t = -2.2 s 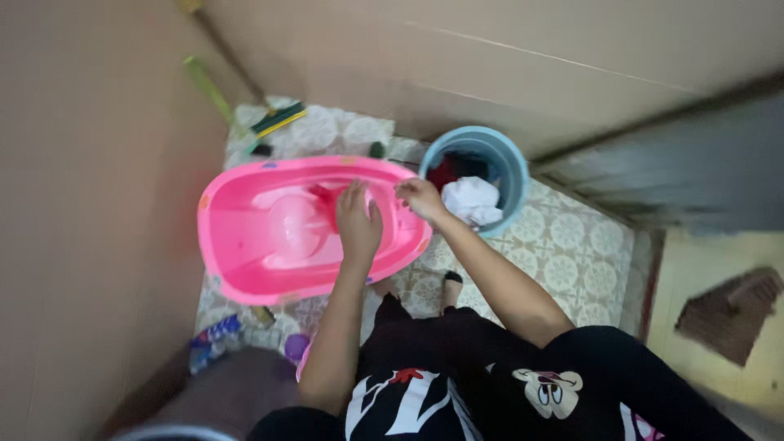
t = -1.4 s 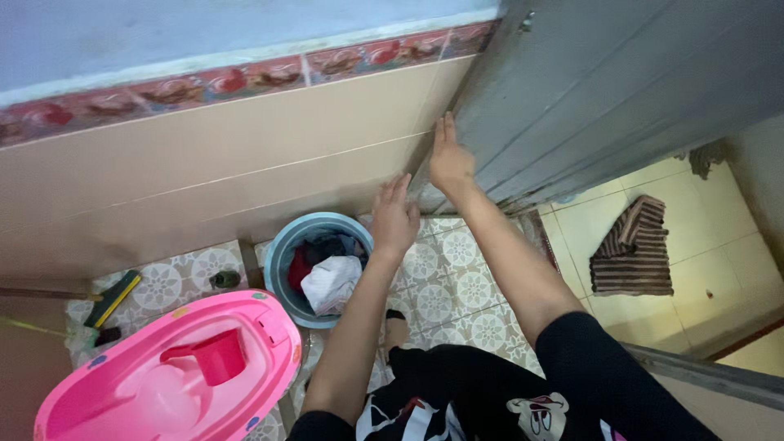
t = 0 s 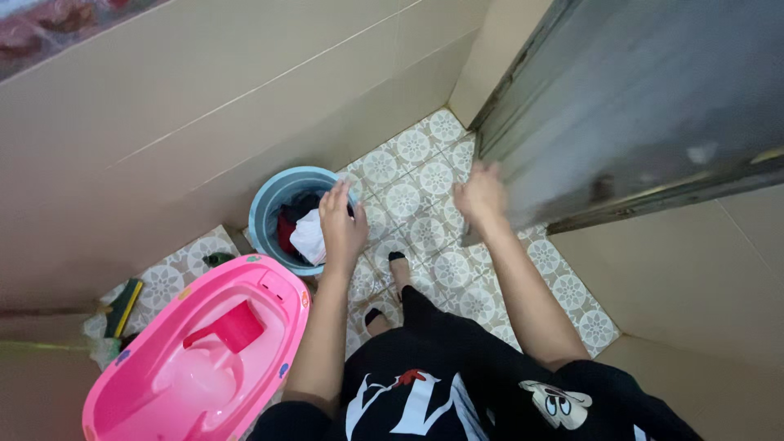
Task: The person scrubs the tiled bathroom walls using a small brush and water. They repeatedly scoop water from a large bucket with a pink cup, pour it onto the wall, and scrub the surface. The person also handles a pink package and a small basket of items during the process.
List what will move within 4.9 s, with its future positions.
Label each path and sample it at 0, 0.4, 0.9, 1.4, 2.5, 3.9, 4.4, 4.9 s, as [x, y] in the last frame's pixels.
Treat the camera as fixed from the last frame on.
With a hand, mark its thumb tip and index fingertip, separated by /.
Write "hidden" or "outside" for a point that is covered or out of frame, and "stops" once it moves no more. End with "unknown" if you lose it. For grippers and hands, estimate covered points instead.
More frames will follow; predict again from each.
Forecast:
gray door: [625, 116] [545, 194] [545, 194] [545, 194] [545, 194] [545, 194] [545, 194] hidden
light blue laundry bucket: [301, 222] [301, 222] [327, 222] [326, 226] [419, 168] stops
gray and pink cloth: hidden hidden [359, 161] [359, 161] [359, 161] [401, 188] [416, 202] [416, 202]
left hand: [359, 206]/[348, 183] [357, 262]/[342, 244] [359, 270]/[333, 275] [346, 283]/[333, 289] [367, 237]/[360, 231] [381, 214]/[375, 207] [364, 256]/[354, 248] outside
right hand: [455, 184]/[480, 165] [391, 246]/[397, 235] [369, 249]/[380, 244] [378, 251]/[383, 249] [396, 246]/[403, 242] [415, 192]/[417, 187] [381, 207]/[380, 204] [271, 420]/[272, 415]

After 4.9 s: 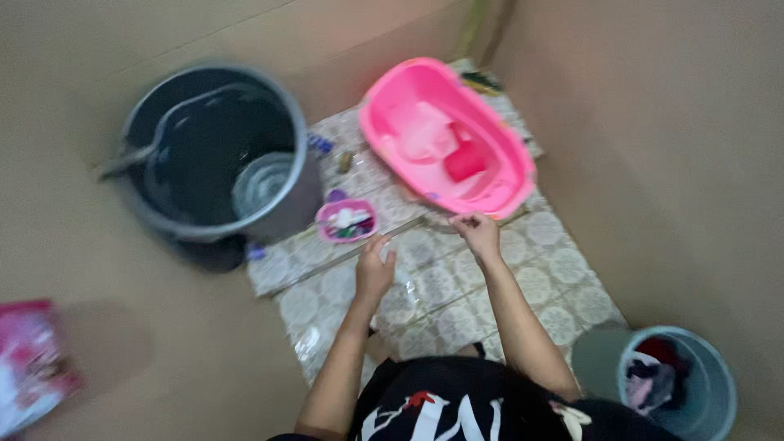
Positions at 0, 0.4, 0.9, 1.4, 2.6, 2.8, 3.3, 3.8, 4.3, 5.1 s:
small black scrub brush: [345, 160] [345, 160] [345, 160] [345, 160] [337, 112] [343, 124] [229, 214] outside outside [200, 226]
pink detergent package: [33, 365] [33, 365] [33, 365] [33, 365] [33, 365] [33, 365] [33, 365] [112, 242] [90, 265] [161, 228]
left hand: [392, 252]/[387, 237] [274, 264]/[267, 253] [309, 175]/[299, 161] [310, 111]/[301, 86] [309, 120]/[297, 101] [318, 185]/[309, 169] [219, 310]/[193, 334] [146, 310]/[127, 320] [99, 334]/[124, 283] [131, 297]/[104, 302]
right hand: [452, 221]/[454, 222] [340, 209]/[344, 206] [363, 173]/[365, 169] [360, 158]/[361, 145] [356, 110]/[351, 114] [364, 117]/[355, 121] [258, 189]/[246, 199] [49, 200]/[20, 221] [23, 202]/outside [237, 199]/[219, 210]

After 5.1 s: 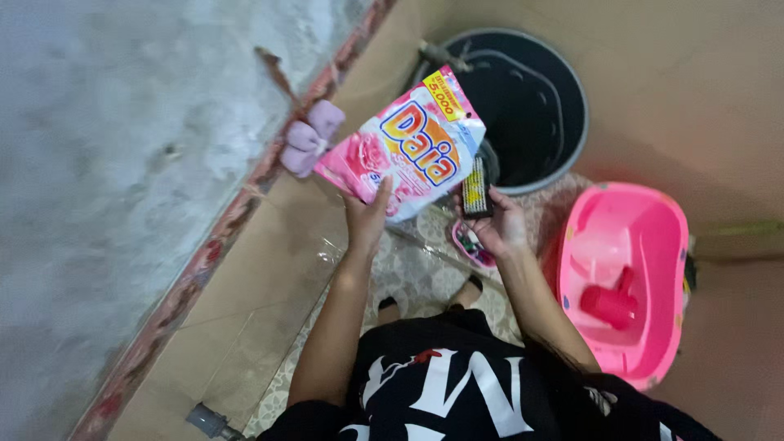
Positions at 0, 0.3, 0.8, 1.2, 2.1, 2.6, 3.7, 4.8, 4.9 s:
small black scrub brush: [475, 187] [502, 188] [499, 183] [478, 191] [473, 198] [504, 200] [365, 134] [372, 212] [444, 276]
pink detergent package: [407, 147] [460, 140] [536, 132] [544, 133] [546, 143] [448, 179] [264, 270] [238, 275] [238, 275]
left hand: [389, 181]/[365, 165] [424, 167]/[387, 144] [463, 159]/[421, 122] [460, 158]/[431, 118] [454, 162]/[429, 115] [384, 199]/[386, 184] [281, 266]/[309, 250] [312, 284]/[347, 284] [378, 295]/[396, 303]
right hand: [494, 189]/[471, 181] [510, 197]/[501, 180] [507, 191]/[491, 176] [487, 192]/[472, 175] [482, 193]/[466, 178] [518, 199]/[500, 178] [357, 154]/[371, 121] [378, 221]/[381, 189] [464, 261]/[437, 247]

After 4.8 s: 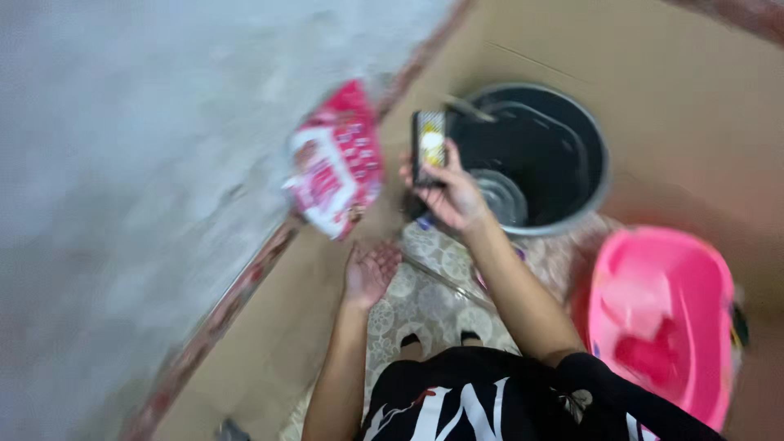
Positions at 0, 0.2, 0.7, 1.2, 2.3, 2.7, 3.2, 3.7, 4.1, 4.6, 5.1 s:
small black scrub brush: [429, 148] [485, 208] outside outside outside outside outside outside outside outside outside
left hand: [358, 242]/[390, 244] [418, 254]/[435, 264] [574, 378]/[571, 379] outside outside outside outside outside outside outside outside
right hand: [431, 162]/[432, 138] [505, 205]/[479, 195] outside outside outside outside outside outside outside outside outside

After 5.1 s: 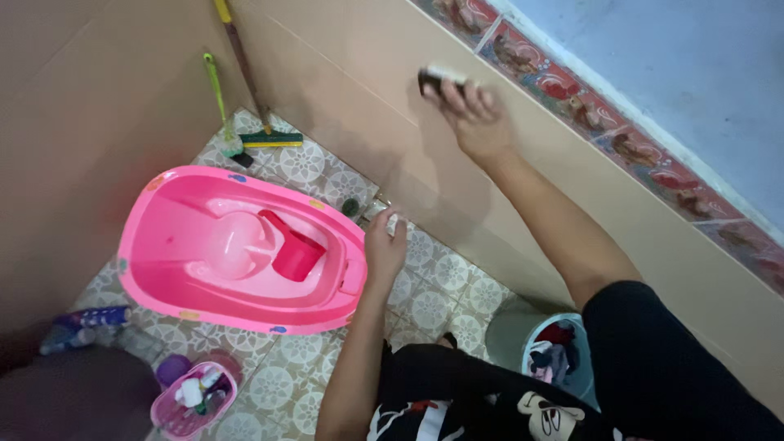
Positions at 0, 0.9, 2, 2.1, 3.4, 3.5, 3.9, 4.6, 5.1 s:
small black scrub brush: [442, 85] [413, 74] [420, 89] [420, 42] outside [290, 21] [309, 13] [344, 0] [431, 142]
left hand: [402, 222]/[396, 211] [355, 220]/[352, 211] [356, 205]/[352, 195] [352, 203]/[349, 194] [310, 124]/[279, 103] [307, 126]/[276, 105] [296, 136]/[273, 125] [331, 177]/[310, 158] [373, 220]/[356, 199]
right hand: [465, 124]/[439, 99] [438, 118]/[413, 87] [440, 115]/[413, 89] [441, 75]/[414, 46] outside [309, 32]/[281, 7] outside [378, 41]/[347, 12] [445, 158]/[423, 144]

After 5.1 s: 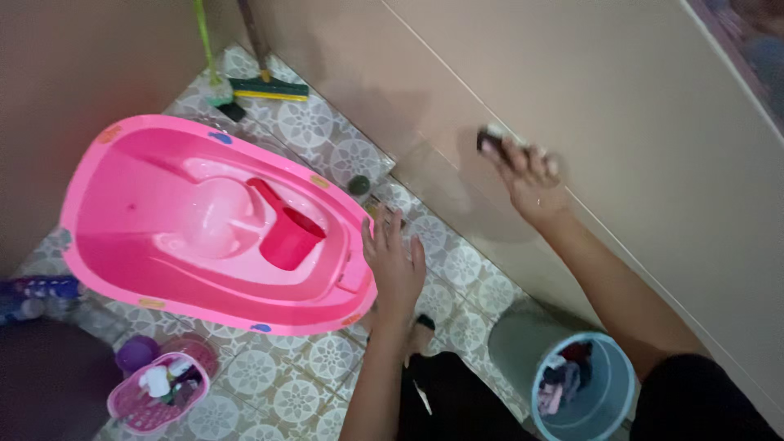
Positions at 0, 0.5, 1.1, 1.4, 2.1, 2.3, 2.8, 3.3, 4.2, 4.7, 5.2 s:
small black scrub brush: [496, 143] [525, 192] [587, 203] [622, 134] [674, 276] [779, 333] [665, 258] [569, 240] [712, 332] outside outside
left hand: [414, 238]/[396, 210] [468, 274]/[455, 246] [495, 288]/[483, 259] [506, 294]/[498, 264] [573, 307]/[596, 276] [674, 272]/[738, 269] outside outside outside [714, 354]/[779, 362] [709, 386]/[756, 378]
right hand: [510, 165]/[486, 145] [528, 211]/[504, 191] [601, 220]/[570, 200] [623, 179]/[612, 150] [664, 282]/[683, 281] [716, 312]/[781, 335] [691, 278]/[702, 279] [558, 235]/[588, 243] [686, 322]/[727, 354] [774, 376]/outside outside

